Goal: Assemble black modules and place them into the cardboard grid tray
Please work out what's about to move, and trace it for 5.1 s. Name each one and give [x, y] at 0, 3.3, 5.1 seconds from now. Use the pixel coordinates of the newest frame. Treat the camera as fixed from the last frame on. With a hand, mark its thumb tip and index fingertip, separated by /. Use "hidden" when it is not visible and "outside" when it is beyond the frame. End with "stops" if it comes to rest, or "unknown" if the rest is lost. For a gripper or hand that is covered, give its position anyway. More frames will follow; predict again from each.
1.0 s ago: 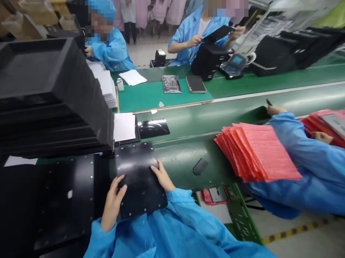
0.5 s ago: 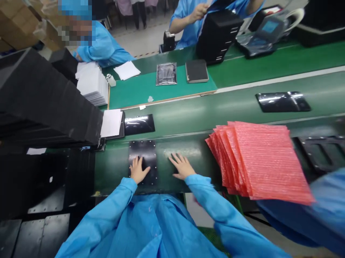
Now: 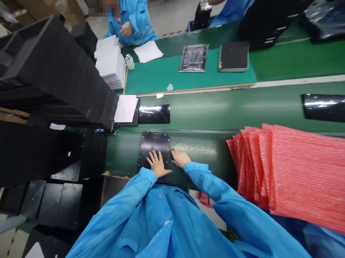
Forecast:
small flat pry tool: [172, 154] hidden [193, 152]

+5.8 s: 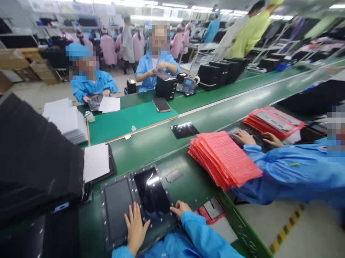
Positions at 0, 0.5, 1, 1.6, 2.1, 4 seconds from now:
black fixture lid with screws: [119, 211] [119, 211] [119, 211] [119, 211] [120, 208] [148, 190]
black fixture lid with white sticker: [23, 240] [23, 240] [23, 240] [23, 240] [23, 240] [120, 226]
left hand: [143, 218]/[137, 205] [133, 195]/[126, 186] [134, 181]/[129, 175] [162, 223]/[162, 218] [114, 206]/[107, 203] [112, 234]/[113, 225]
right hand: [171, 208]/[174, 209] [158, 183]/[161, 182] [152, 171]/[155, 171] [153, 175]/[146, 171] [172, 226]/[158, 215] [141, 217]/[141, 211]

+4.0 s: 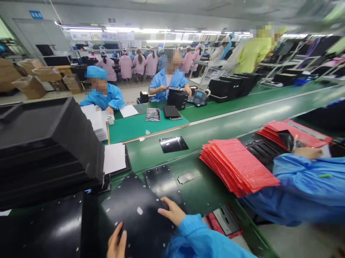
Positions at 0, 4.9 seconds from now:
black fixture lid with white sticker: [137, 215] [132, 200]

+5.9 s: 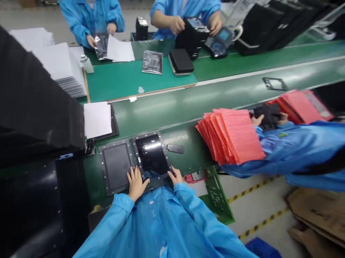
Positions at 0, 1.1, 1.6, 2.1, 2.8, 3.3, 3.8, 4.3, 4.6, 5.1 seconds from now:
black fixture lid with white sticker: [118, 166] [118, 166] [118, 166] [119, 168] [157, 163] [164, 160] [157, 173] [157, 173] hidden hidden
black fixture lid with screws: [33, 208] [33, 208] [33, 208] [33, 208] [33, 208] [33, 208] [45, 201] [139, 173] [153, 163] [149, 159]
small flat pry tool: [175, 148] [175, 148] [175, 148] [175, 148] [175, 148] [175, 148] [175, 148] [175, 148] [175, 148] [168, 152]
right hand: [167, 170]/[168, 165] [152, 136]/[153, 130] [149, 143]/[143, 142] [165, 179]/[155, 170] [159, 157]/[157, 162] [165, 160]/[163, 156] [105, 184]/[103, 174] [149, 163]/[147, 159] [168, 155]/[166, 149] [170, 155]/[167, 148]

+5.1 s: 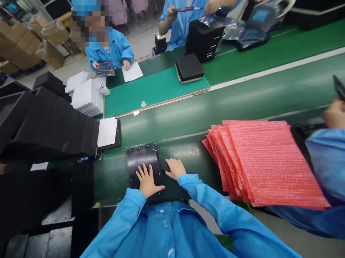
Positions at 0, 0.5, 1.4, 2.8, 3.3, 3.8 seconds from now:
black fixture lid with screws: [144, 171] [133, 172] [122, 175] [115, 173] stops
small flat pry tool: [164, 166] [172, 165] [184, 163] stops
left hand: [162, 187]/[149, 165] [141, 185]/[133, 165] [116, 180]/[116, 169] unknown
right hand: [168, 171]/[166, 162] [167, 170]/[166, 161] [147, 165]/[152, 166] [118, 192]/[126, 188] [164, 196]/[168, 181] [167, 196]/[167, 186]

